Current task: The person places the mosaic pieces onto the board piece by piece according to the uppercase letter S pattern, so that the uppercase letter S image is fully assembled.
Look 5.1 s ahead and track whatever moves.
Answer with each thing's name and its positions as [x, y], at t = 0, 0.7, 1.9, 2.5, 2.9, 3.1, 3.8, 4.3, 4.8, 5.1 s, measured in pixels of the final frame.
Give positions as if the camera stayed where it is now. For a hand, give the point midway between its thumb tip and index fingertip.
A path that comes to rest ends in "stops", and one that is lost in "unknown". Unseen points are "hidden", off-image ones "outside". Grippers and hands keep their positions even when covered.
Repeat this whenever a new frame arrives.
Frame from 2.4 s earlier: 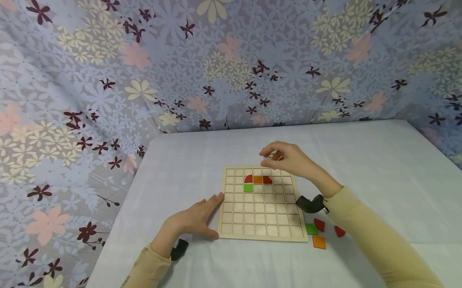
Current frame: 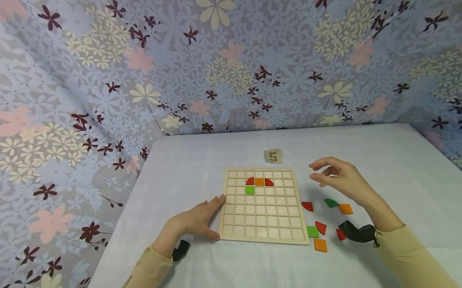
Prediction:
red quarter-circle tile: [308, 206] [308, 206] [308, 204] [310, 179] [295, 174] [281, 176] [251, 191] [249, 198] stops
right hand: [315, 172] [318, 185] [313, 205] [315, 182] [300, 176] [287, 178] [256, 192] [253, 200] [254, 200] [254, 197]

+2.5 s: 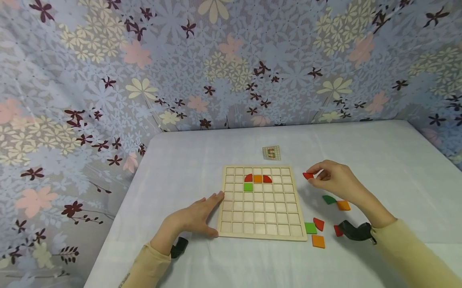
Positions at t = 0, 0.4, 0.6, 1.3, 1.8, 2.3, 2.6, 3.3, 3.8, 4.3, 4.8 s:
red quarter-circle tile: [308, 175] [293, 170] [279, 172] [249, 186] [248, 193] stops
right hand: [313, 178] [298, 172] [285, 174] [255, 188] [251, 196] [252, 196] [252, 192] [316, 159] [343, 173] [349, 197] [346, 206]

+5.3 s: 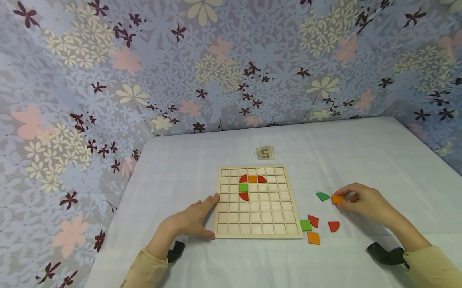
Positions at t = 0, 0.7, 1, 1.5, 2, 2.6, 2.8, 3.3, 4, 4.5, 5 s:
orange square tile: [337, 199] [324, 164] [307, 160] [275, 165] [257, 179] [252, 198] [252, 201] [251, 202] [253, 197] stops
right hand: [340, 200] [328, 165] [312, 159] [280, 165] [260, 184] [252, 204] [252, 206] [251, 207] [296, 185] [320, 203] [319, 211]

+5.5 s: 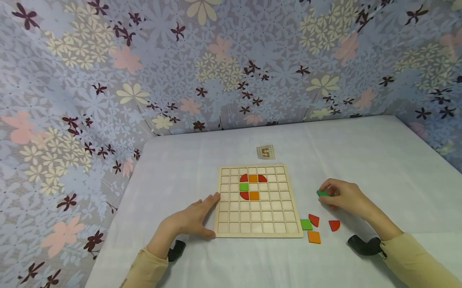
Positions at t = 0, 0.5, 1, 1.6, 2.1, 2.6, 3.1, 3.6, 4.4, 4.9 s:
dark green quarter-circle tile: [323, 193] [310, 173] [290, 163] [273, 174] [269, 182] stops
light green square tile: [306, 225] [306, 225] [306, 225] [306, 225] [306, 225] [306, 225] [306, 225] [306, 225] [306, 225] [314, 208]
right hand: [324, 195] [311, 175] [292, 164] [275, 176] [272, 183] [272, 185] [272, 183] [303, 165] [318, 205] [315, 208]

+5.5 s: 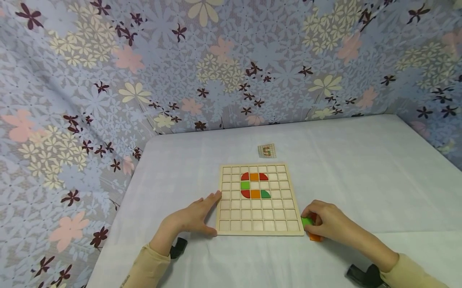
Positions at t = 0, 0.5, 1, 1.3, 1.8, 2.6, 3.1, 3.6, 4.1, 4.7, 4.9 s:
light green square tile: [307, 222] [309, 205] [292, 186] [279, 186] [267, 198] [267, 202] stops
red quarter-circle tile: [335, 222] [335, 222] [335, 222] [335, 222] [335, 222] [335, 222] [335, 222] [335, 222] [337, 222] [336, 221] [339, 212]
right hand: [307, 222] [309, 206] [295, 188] [282, 187] [269, 198] [268, 203] [291, 183] [332, 201] [336, 223] [334, 222] [337, 213]

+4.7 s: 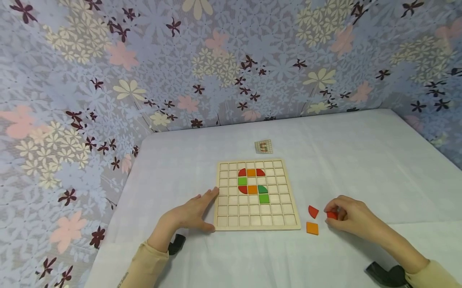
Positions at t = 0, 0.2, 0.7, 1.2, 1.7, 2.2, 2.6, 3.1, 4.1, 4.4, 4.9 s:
red quarter-circle tile: [332, 215] [335, 207] [311, 184] [280, 186] [268, 200] [267, 204] [267, 204] [267, 205] [267, 205] [267, 205] hidden
orange square tile: [313, 229] [313, 229] [313, 229] [313, 229] [313, 229] [313, 229] [313, 229] [313, 229] [314, 222] [303, 202] [261, 201]
right hand: [331, 216] [333, 207] [311, 187] [280, 188] [269, 203] [268, 206] [267, 205] [310, 203] [317, 221] [305, 204] [264, 202]

